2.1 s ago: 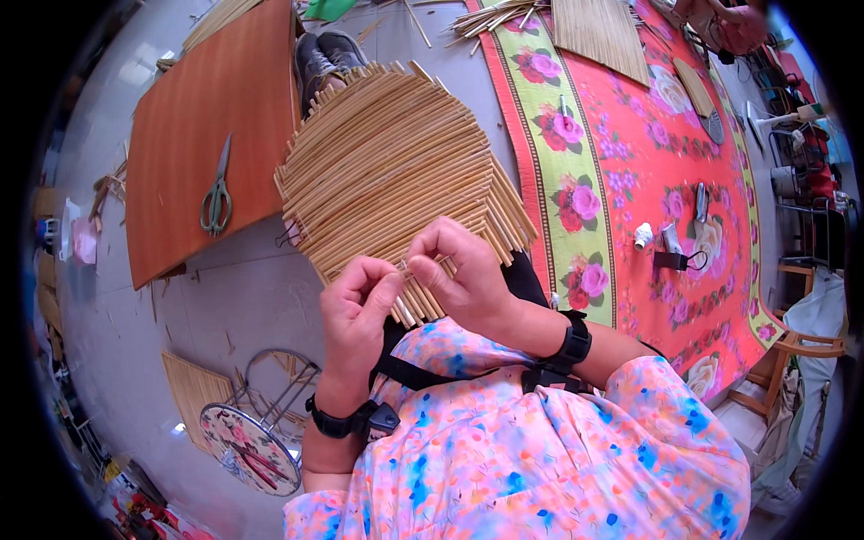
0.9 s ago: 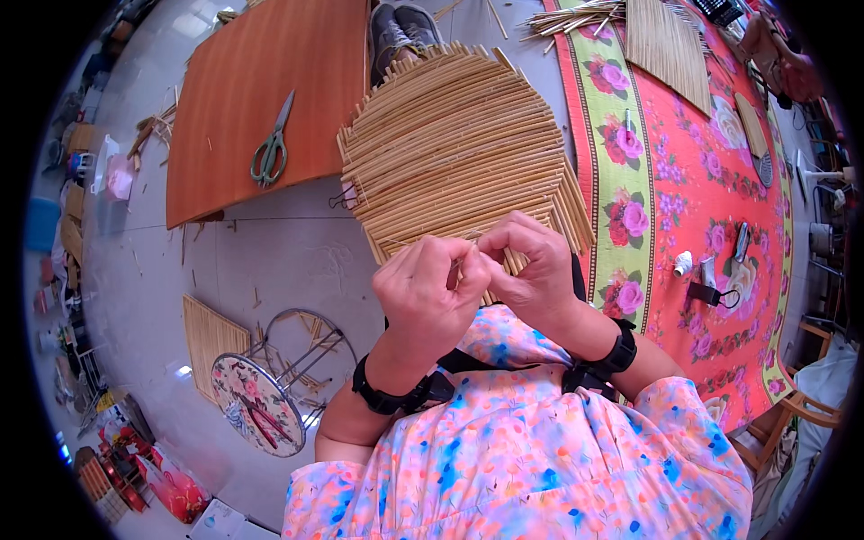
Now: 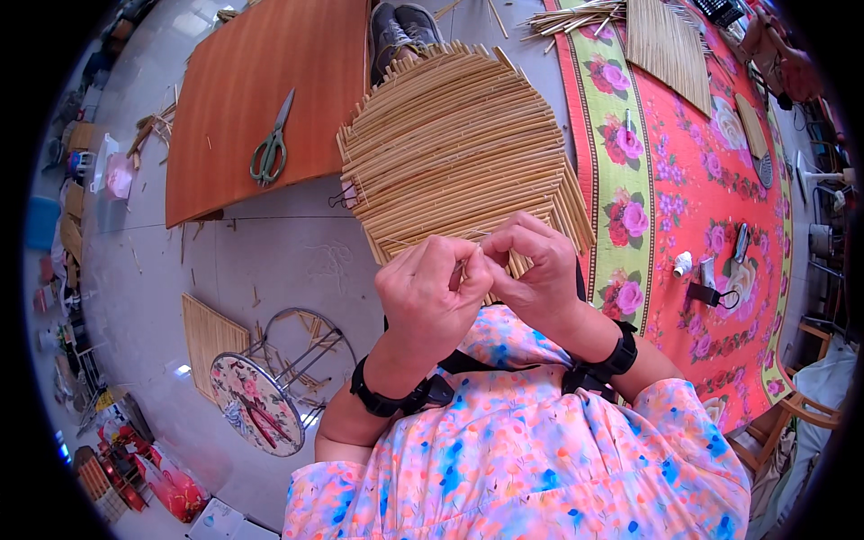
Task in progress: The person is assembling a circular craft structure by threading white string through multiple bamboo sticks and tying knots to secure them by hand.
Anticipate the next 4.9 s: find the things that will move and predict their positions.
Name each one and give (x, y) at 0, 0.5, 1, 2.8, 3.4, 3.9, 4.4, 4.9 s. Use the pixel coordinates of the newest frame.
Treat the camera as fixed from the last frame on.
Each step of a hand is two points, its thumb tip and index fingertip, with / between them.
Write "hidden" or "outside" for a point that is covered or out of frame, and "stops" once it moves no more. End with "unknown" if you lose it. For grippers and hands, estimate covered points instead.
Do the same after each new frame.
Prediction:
left hand: (477, 249)/(468, 255) (477, 250)/(468, 257) (476, 258)/(467, 260) (453, 245)/(453, 247) (463, 248)/(456, 248) (472, 250)/(461, 255) stops
right hand: (473, 259)/(480, 253) (474, 258)/(484, 256) (477, 259)/(485, 256) (483, 244)/(488, 233) (467, 257)/(472, 249) (473, 255)/(475, 248) stops

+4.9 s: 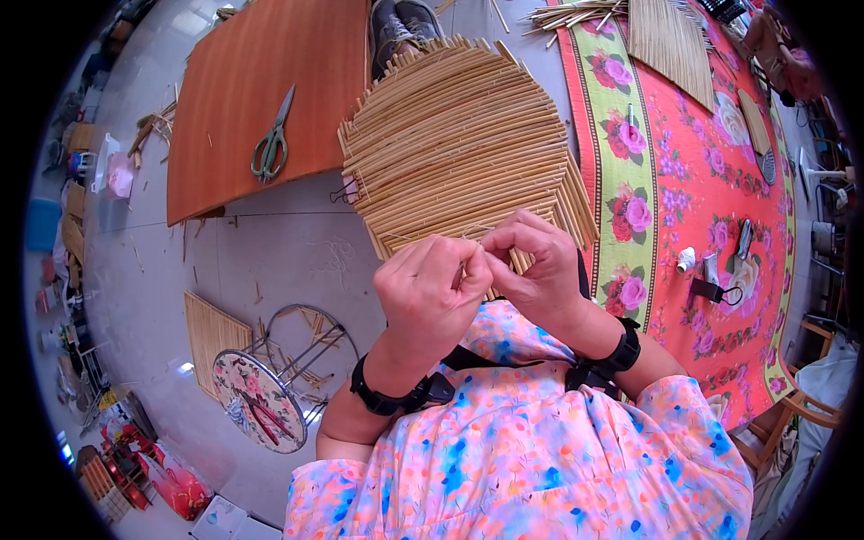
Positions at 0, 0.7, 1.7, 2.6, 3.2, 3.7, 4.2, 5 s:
white string: (477, 240) (470, 239) (466, 229) (415, 200) (420, 201) (427, 229) stops
left hand: (477, 248)/(468, 255) (477, 248)/(470, 257) (473, 277)/(464, 275) (371, 326)/(451, 351) (461, 262)/(456, 250) (457, 316)/(461, 313) (470, 297)/(473, 294) (479, 282)/(481, 280)

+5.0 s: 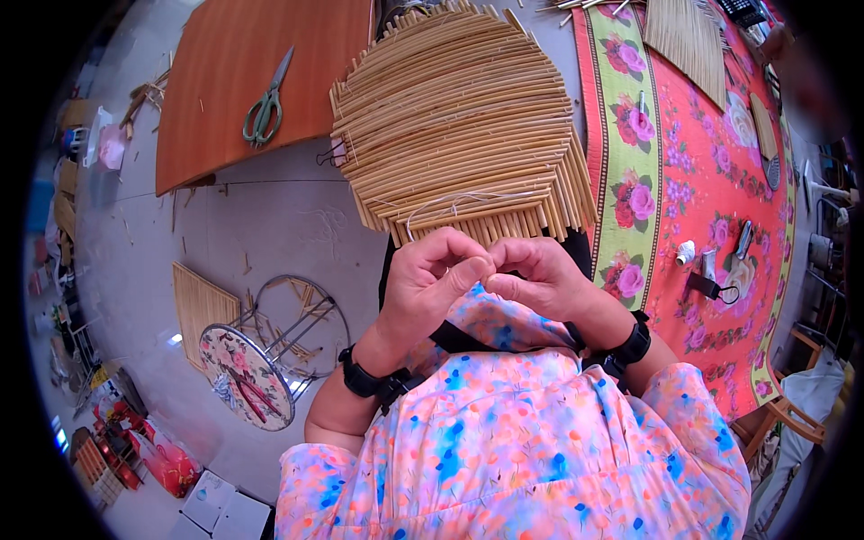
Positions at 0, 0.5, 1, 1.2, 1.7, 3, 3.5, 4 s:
white string: (432, 204) (433, 203) (435, 202) (441, 200) (449, 198) (464, 195) stops
left hand: (481, 263)/(482, 259) (495, 250)/(494, 256) (486, 242)/(482, 244) (472, 232)/(468, 235) (482, 229)/(473, 232) (491, 226)/(480, 231) (494, 229)/(481, 232) (497, 233)/(483, 237)
right hand: (486, 283)/(479, 278) (496, 246)/(494, 240) (506, 229)/(507, 231) (486, 246)/(488, 237) (481, 243)/(492, 243) stops

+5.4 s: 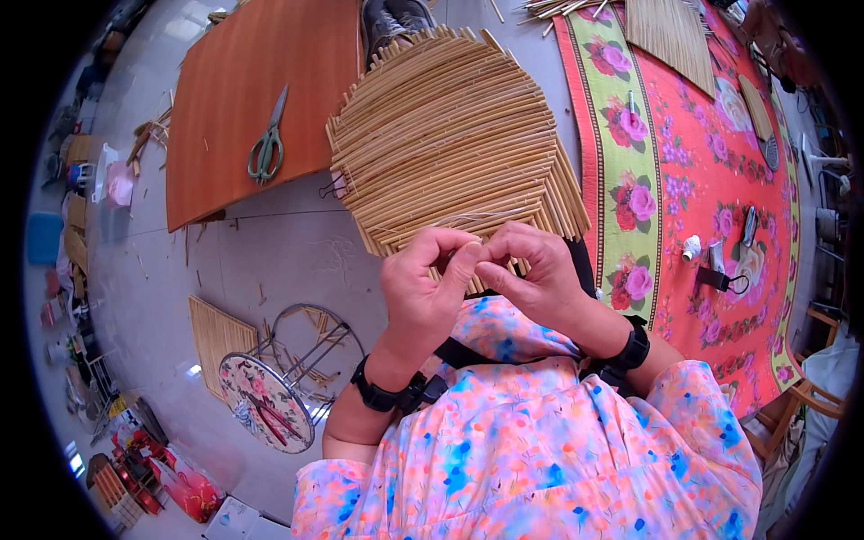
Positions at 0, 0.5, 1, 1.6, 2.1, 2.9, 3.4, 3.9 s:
white string: (459, 217) (457, 217) (459, 216) (455, 216) (436, 218) stops
left hand: (475, 245)/(469, 245) (484, 250)/(481, 257) (492, 250)/(483, 257) (473, 242)/(466, 243) (485, 249)/(474, 255) stops
right hand: (476, 268)/(481, 261) (487, 254)/(490, 238) (494, 245)/(500, 239) (473, 266)/(481, 260) (479, 258)/(486, 254) stops

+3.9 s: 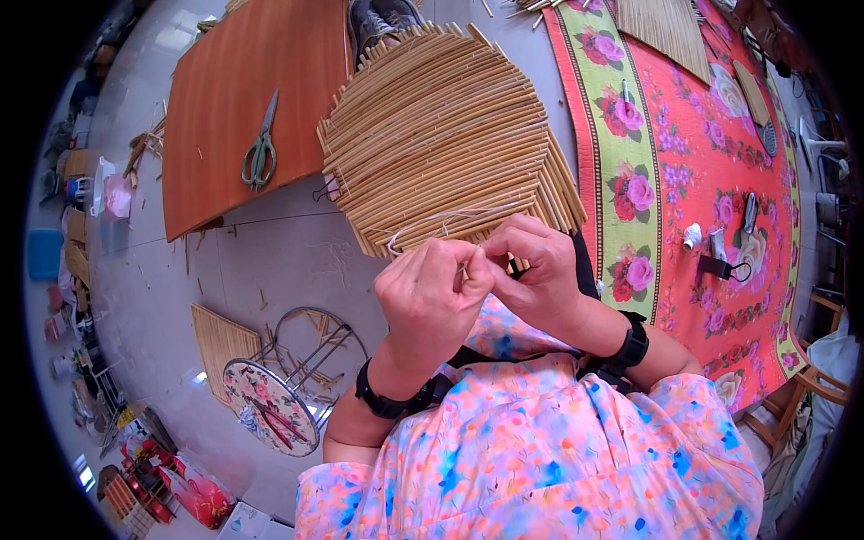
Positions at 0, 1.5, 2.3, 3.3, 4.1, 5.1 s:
white string: (429, 217) (441, 217) (442, 218) (427, 218) (472, 222) (455, 226)
right hand: (474, 259)/(483, 257) (474, 260)/(485, 258) (474, 262)/(485, 260) (492, 226)/(496, 229) (473, 266)/(479, 258) (482, 253)/(479, 245)

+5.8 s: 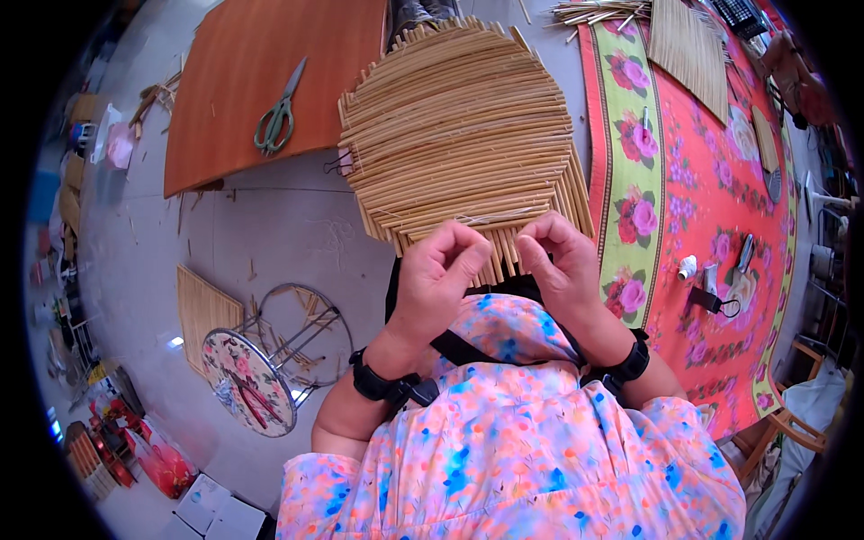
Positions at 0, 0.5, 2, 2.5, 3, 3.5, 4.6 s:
white string: (475, 220) (473, 221) (480, 220) (479, 218) (460, 221) stops
right hand: (510, 248)/(515, 247) (490, 261)/(496, 259) (494, 258)/(502, 255) (493, 262)/(505, 258) (492, 265)/(507, 261) (495, 267)/(504, 261) (503, 260)/(504, 246)

